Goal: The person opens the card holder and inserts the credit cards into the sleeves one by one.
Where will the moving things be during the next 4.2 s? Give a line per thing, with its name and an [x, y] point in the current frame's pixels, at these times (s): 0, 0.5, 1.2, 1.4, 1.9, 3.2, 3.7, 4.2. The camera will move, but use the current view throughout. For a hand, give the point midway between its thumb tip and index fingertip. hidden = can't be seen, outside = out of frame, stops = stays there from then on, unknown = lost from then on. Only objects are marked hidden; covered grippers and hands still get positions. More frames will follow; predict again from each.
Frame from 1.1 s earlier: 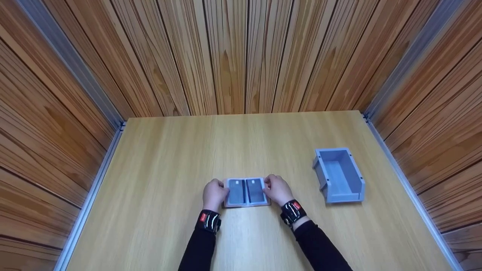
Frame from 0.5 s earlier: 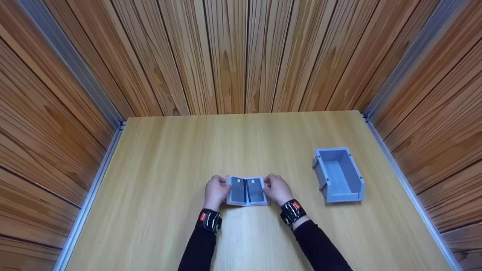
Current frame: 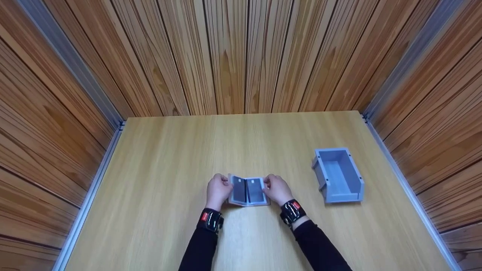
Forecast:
pink card holder with strap: [249, 191] [250, 191] [253, 191] [254, 191] [256, 191] stops
left hand: [232, 184] [234, 183] [238, 183] [239, 182] [244, 181] [257, 193] stops
right hand: [268, 186] [272, 183] [288, 186] [287, 188] [288, 189] [288, 189] [287, 189] [280, 185]

